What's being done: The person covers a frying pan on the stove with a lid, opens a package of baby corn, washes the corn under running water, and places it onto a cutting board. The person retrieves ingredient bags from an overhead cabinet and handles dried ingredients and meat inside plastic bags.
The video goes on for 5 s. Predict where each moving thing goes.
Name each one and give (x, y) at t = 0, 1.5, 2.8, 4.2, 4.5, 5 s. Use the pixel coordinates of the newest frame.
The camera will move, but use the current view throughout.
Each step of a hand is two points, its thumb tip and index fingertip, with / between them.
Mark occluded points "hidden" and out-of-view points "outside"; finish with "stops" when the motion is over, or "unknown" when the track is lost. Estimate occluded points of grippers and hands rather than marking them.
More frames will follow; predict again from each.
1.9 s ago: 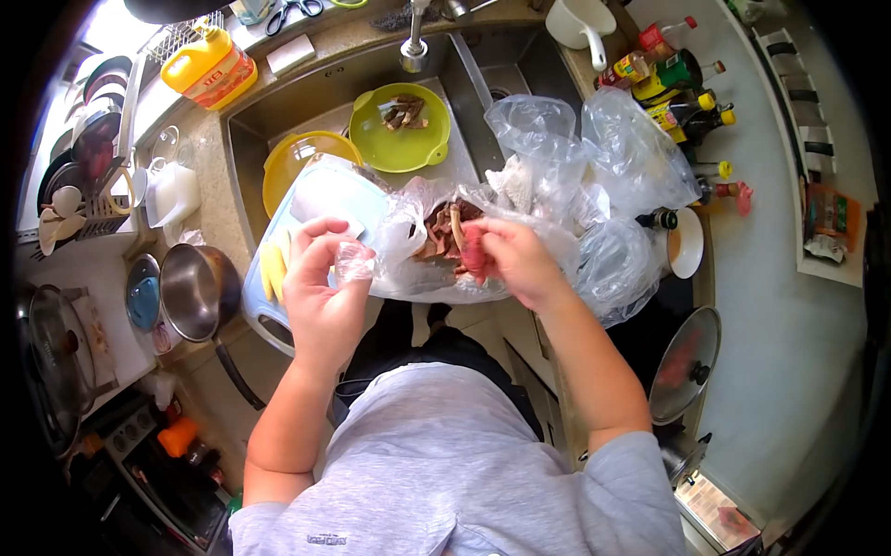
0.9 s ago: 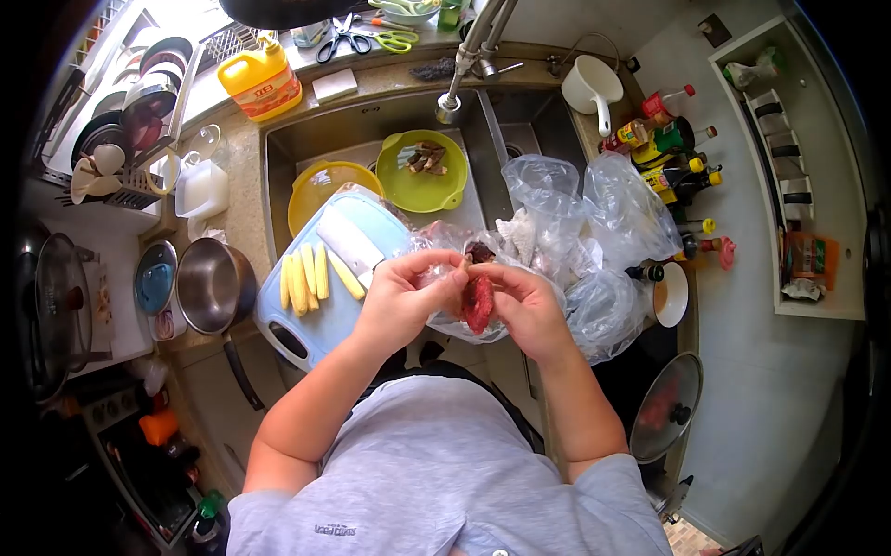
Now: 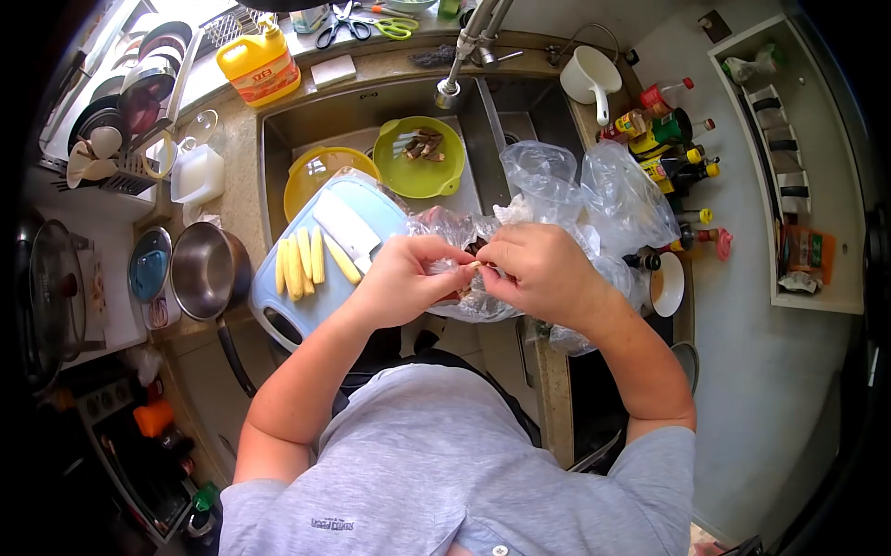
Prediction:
clear plastic bag of dried mushrooms: (457, 250) (498, 244) (480, 251) (506, 255) (504, 253) (494, 249)
handful of red dried mushrooms: (476, 267) hidden (493, 274) (463, 271) (469, 276) (470, 269)
left hand: (470, 269)/(471, 268) (412, 216)/(427, 205) (414, 221)/(435, 218) (419, 217)/(441, 218) stops
right hand: (489, 270)/(492, 262) (446, 251)/(448, 251) (480, 246)/(474, 235) (454, 250)/(458, 244) (460, 257)/(463, 247) (455, 218)/(459, 214)

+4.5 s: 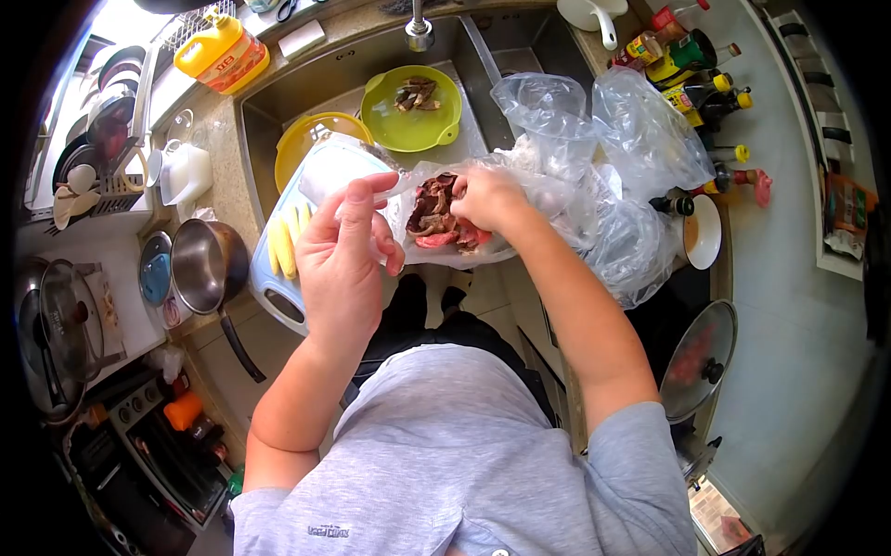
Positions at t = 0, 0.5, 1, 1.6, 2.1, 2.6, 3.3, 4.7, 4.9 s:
clear plastic bag of dried mushrooms: (439, 215) (433, 211) (418, 216) (457, 229) (231, 550) outside (318, 553) (315, 549) (331, 538)
handful of red dried mushrooms: (466, 234) (466, 225) (466, 216) (526, 258) (489, 486) (332, 532) (330, 548) (334, 512) (354, 507)
left hand: (351, 183)/(392, 176) (350, 184)/(390, 177) (328, 160)/(369, 156) (401, 67)/(440, 72) outside/(190, 551) outside outside/(314, 546) outside outside
right hand: (453, 213)/(457, 201) (445, 169)/(451, 164) (461, 183)/(461, 181) (504, 214)/(493, 227) (469, 468)/(460, 453) (311, 522)/(315, 519) (295, 529)/(321, 542) (341, 515)/(328, 510) (359, 508)/(347, 506)

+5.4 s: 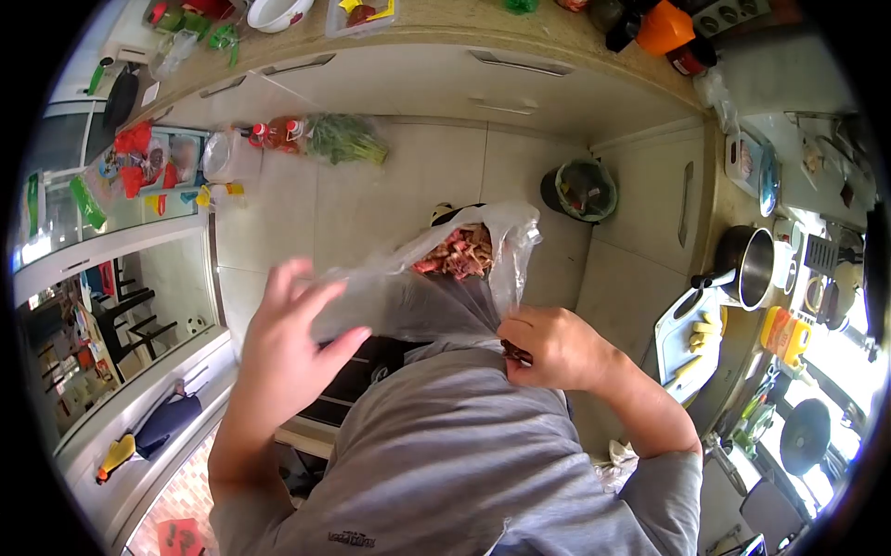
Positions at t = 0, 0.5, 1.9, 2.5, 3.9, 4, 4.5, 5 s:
clear plastic bag of dried mushrooms: (452, 264) (476, 245) (450, 247) (459, 251) (471, 250) (471, 247) (466, 251) (444, 241)
handful of red dried mushrooms: (517, 353) (526, 343) (517, 326) (521, 328) (509, 340) (513, 338) (517, 338) (519, 330)
left hand: (346, 320)/(341, 283) (463, 250)/(465, 231) (421, 247)/(426, 243) (437, 253)/(443, 231) (470, 223)/(462, 223) (469, 220)/(464, 225) (442, 226)/(444, 233) (407, 208)/(399, 206)
right hand: (515, 358)/(512, 341) (527, 348)/(521, 330) (520, 333)/(513, 316) (522, 335)/(515, 318) (509, 341)/(503, 328) (514, 341)/(510, 328) (520, 342)/(515, 327) (522, 333)/(517, 318)

